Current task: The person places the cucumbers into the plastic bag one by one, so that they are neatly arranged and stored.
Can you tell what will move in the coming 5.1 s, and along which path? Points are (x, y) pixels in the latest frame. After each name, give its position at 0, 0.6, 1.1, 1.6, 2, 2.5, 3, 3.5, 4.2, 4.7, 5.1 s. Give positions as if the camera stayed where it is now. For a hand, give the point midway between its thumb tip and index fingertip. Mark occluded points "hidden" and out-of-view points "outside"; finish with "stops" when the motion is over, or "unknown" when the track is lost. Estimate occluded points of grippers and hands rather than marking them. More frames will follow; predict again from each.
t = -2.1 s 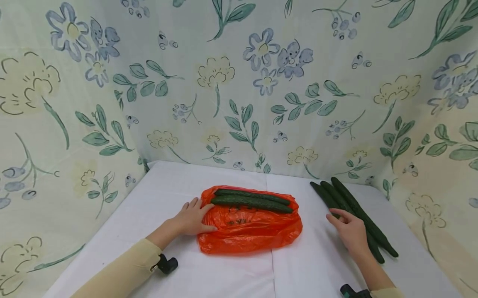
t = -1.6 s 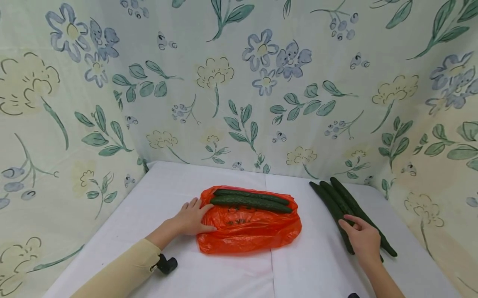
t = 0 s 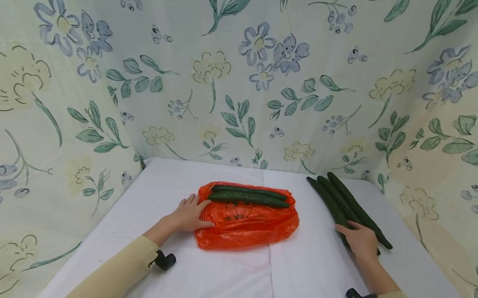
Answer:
curved dark green cucumber: (333, 208) (333, 208) (332, 207) (330, 205) (327, 202) (316, 199) (300, 196) (282, 195) (259, 199) (250, 203) (247, 206)
right hand: (348, 225) (348, 224) (348, 224) (348, 221) (346, 215) (336, 210) (322, 207) (305, 202) (284, 202) (274, 205) (272, 209)

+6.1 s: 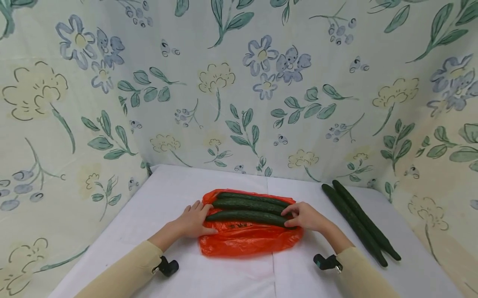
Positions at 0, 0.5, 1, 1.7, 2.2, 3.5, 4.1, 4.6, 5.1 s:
right hand: (286, 221) (291, 225) (291, 224) (294, 226) (297, 229) (297, 231) (298, 230) (298, 226) (300, 223)

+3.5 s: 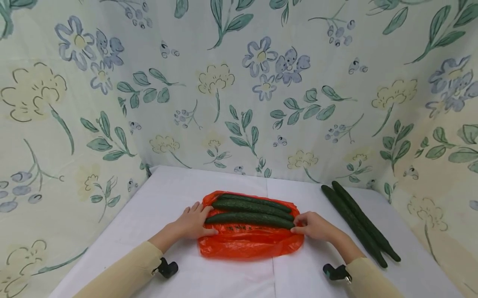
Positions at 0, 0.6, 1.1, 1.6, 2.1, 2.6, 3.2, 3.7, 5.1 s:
long dark green cucumber: (356, 225) (356, 225) (356, 225) (356, 225) (356, 225) (356, 225) (356, 225) (356, 225) (342, 225)
right hand: (296, 232) (298, 231) (297, 227) (300, 224) (317, 217) (340, 213) (361, 215) (367, 225) (360, 235)

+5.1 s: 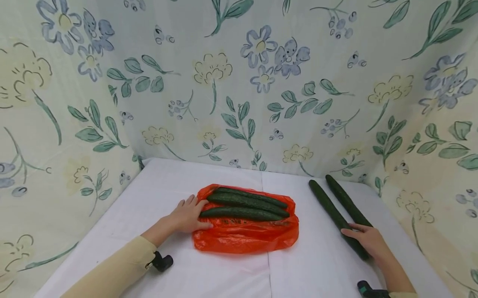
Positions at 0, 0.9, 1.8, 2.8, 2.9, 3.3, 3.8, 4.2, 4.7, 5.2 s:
long dark green cucumber: (338, 219) (339, 220) (341, 218) (340, 211) (338, 210) (331, 204) (319, 198) (313, 196) (295, 194) (274, 195)
right hand: (352, 227) (353, 227) (355, 224) (351, 217) (350, 216) (344, 210) (332, 205) (327, 203) (309, 200) (290, 200)

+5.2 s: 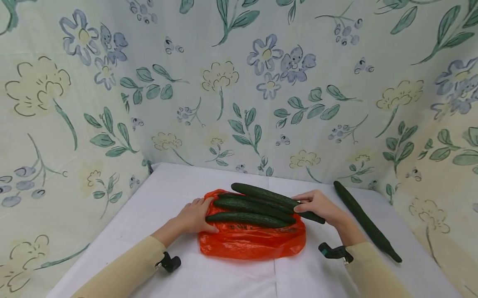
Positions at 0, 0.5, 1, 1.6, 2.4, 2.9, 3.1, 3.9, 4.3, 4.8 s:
long dark green cucumber: (279, 199) (265, 204) (261, 203) (258, 204) (257, 205) (255, 204) (255, 204) (258, 200) stops
right hand: (297, 205) (285, 208) (280, 207) (280, 210) (278, 211) (278, 208) stops

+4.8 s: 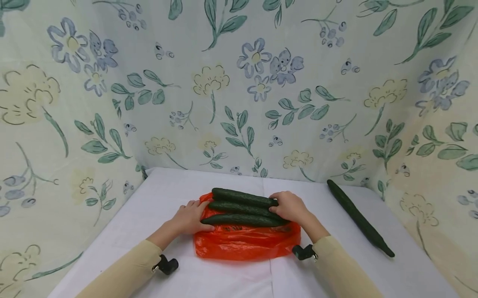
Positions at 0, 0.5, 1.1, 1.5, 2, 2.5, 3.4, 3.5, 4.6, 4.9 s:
right hand: (272, 206) (272, 204) (271, 203) (271, 203) (271, 204) (271, 201) (279, 201) (282, 200) (316, 195) (328, 194)

